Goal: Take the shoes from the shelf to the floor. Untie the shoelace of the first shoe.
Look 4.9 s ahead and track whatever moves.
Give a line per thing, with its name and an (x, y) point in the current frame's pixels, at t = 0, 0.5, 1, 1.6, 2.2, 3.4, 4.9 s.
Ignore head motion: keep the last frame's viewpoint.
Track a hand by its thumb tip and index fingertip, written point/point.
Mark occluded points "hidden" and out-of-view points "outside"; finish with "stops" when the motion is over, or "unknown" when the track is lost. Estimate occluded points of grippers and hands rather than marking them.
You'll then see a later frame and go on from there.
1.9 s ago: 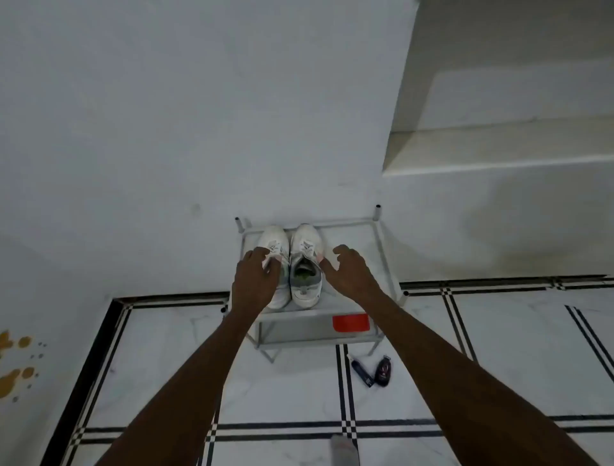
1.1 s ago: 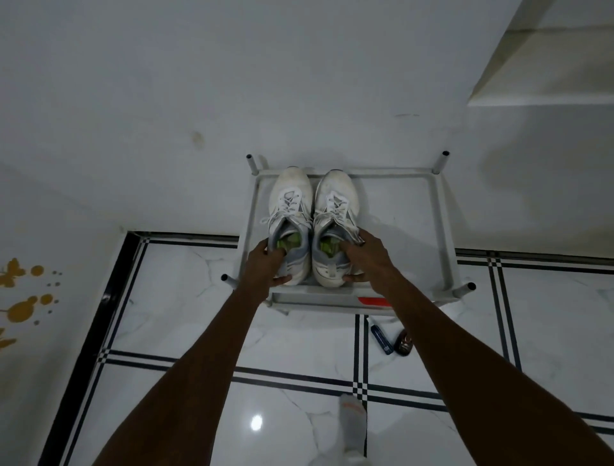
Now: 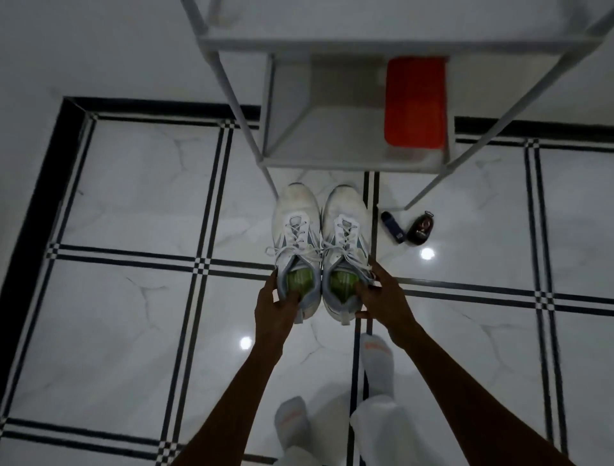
white sneaker with green insole: (297, 252) (308, 259) (308, 261) (306, 266) (308, 264) (302, 264) (299, 270)
white shoelace: (296, 240) (307, 252) (307, 255) (306, 257) stops
left hand: (304, 286)/(281, 270) (313, 280)/(299, 271) (301, 260)/(296, 252) (289, 260)/(290, 261) (309, 266)/(302, 264) (298, 258)/(295, 256) (299, 263)/(298, 258)
right hand: (352, 282)/(364, 256) (344, 275)/(350, 258) (348, 255)/(359, 237) (323, 251)/(321, 253) (314, 269)/(323, 269) (304, 257)/(309, 259) (303, 269)/(308, 268)

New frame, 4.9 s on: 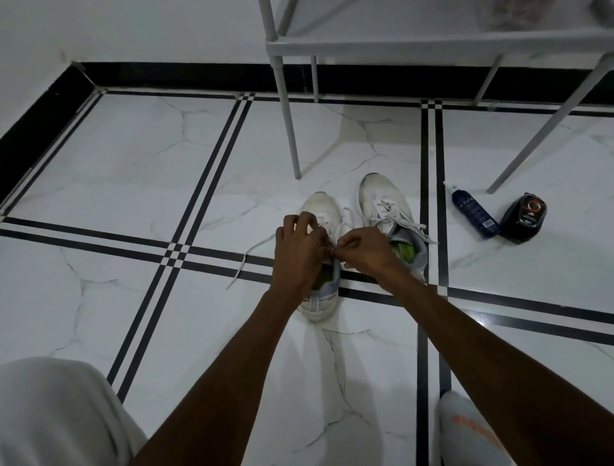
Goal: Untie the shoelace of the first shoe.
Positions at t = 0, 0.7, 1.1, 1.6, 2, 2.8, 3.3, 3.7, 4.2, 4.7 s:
left hand: (321, 247)/(320, 237) (319, 246)/(316, 231) (240, 231)/(233, 225) (278, 233)/(282, 227) (318, 253)/(300, 251) (303, 251)/(300, 253) stops
right hand: (327, 253)/(337, 252) (332, 252)/(341, 252) (340, 254)/(347, 254) (337, 255)/(344, 256) (323, 249)/(340, 239) (361, 230)/(357, 222) (373, 210)/(368, 212) (318, 252)/(315, 244) (318, 248)/(326, 238) (356, 211)/(363, 203)

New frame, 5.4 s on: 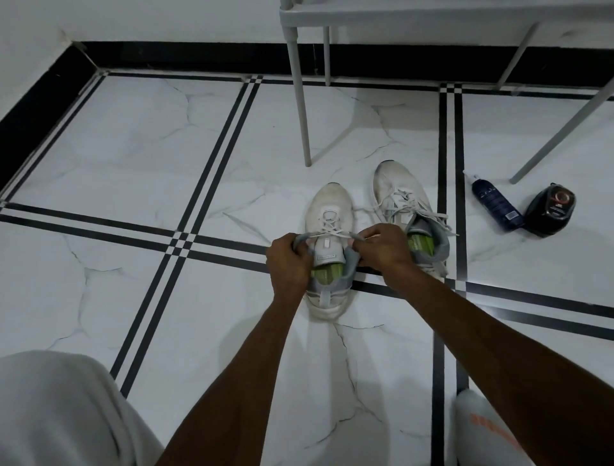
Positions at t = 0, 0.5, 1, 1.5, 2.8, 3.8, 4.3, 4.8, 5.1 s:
white sneaker with green insole: (330, 250) (332, 253) (330, 252) (331, 251) (328, 254) (326, 260) stops
white shoelace: (330, 227) (334, 220) (330, 221) (333, 224) (327, 228) (314, 237) (325, 233) stops
left hand: (303, 243)/(305, 246) (335, 238)/(333, 236) (329, 236)/(334, 235) (334, 236)/(335, 232) (310, 240)/(305, 247) (310, 246)/(305, 250) (310, 247)/(304, 251) (306, 246)/(301, 250) (322, 242)/(308, 244)
right hand: (351, 244)/(357, 243) (348, 238)/(344, 243) (344, 237)/(344, 246) (346, 238)/(347, 246) (350, 248)/(350, 251) (319, 247)/(320, 244) (337, 224)/(341, 216) (360, 203)/(384, 187) (328, 249)/(343, 238)

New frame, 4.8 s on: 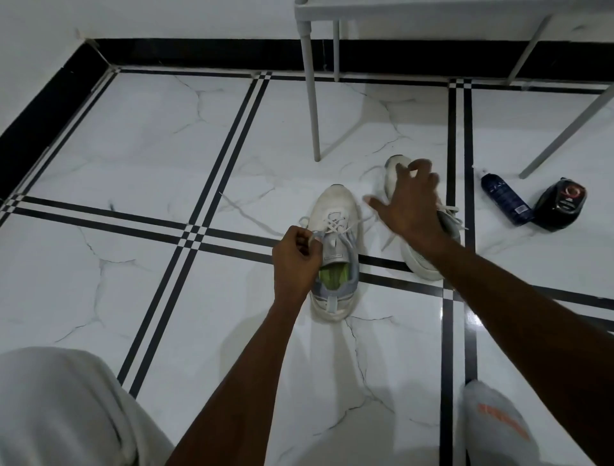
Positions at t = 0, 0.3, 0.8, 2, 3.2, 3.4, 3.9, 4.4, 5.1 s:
left hand: (317, 238)/(312, 242) (332, 234)/(319, 236) (313, 238)/(314, 222) (324, 220)/(315, 206) (321, 234)/(315, 232) (310, 238)/(310, 239) (320, 240)/(319, 242) (317, 242)/(318, 244) (315, 243)/(317, 243)
right hand: (371, 196)/(394, 180) (338, 241)/(353, 231) (354, 236)/(353, 237) (351, 232)/(361, 247) (355, 240)/(361, 233) (368, 240)/(357, 210) (387, 200)/(390, 200) (349, 220)/(348, 217) (404, 184)/(403, 182)

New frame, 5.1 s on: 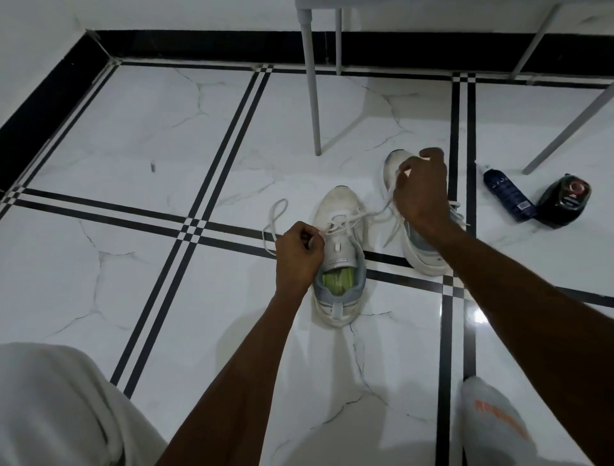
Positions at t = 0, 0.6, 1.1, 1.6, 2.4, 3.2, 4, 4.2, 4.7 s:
white shoelace: (343, 222) (340, 222) (334, 220) (343, 225) (334, 224) (324, 228) (330, 227) stops
left hand: (314, 237)/(317, 237) (313, 237)/(313, 238) (313, 235)/(315, 240) (340, 229)/(341, 228) (306, 208)/(310, 212) (278, 207)/(259, 189) (313, 236)/(312, 235) (319, 232)/(316, 235) (313, 234)/(312, 238)
right hand: (405, 179)/(405, 177) (386, 186)/(392, 178) (358, 228)/(359, 233) (351, 226)/(361, 247) (358, 231)/(370, 247) (350, 228)/(361, 247) (355, 233)/(361, 220) (351, 237)/(334, 221) (332, 229)/(334, 213)

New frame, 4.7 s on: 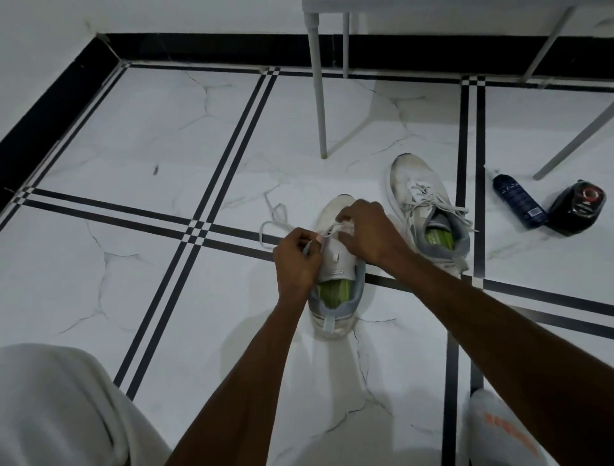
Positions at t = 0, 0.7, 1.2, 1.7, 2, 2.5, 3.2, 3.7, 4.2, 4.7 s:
white shoelace: (334, 229) (329, 240) (335, 232) (340, 230) (338, 233) (344, 235) (305, 218) (309, 218) (316, 226) (347, 206)
left hand: (319, 238)/(317, 242) (323, 242)/(320, 246) (317, 244)/(313, 245) (324, 259)/(335, 236) (333, 228)/(319, 238) (335, 230)/(336, 236) (238, 201)/(235, 199) (273, 203)/(276, 206) (329, 249)/(329, 246) (312, 248)/(316, 246)
right hand: (338, 233)/(340, 217) (334, 240)/(333, 234) (366, 194)/(389, 162) (356, 245)/(356, 244) (352, 242)/(352, 246) (352, 243)/(361, 257) (360, 242)/(366, 254) (361, 243)/(369, 256) (338, 231)/(337, 218) (412, 162)/(407, 155)

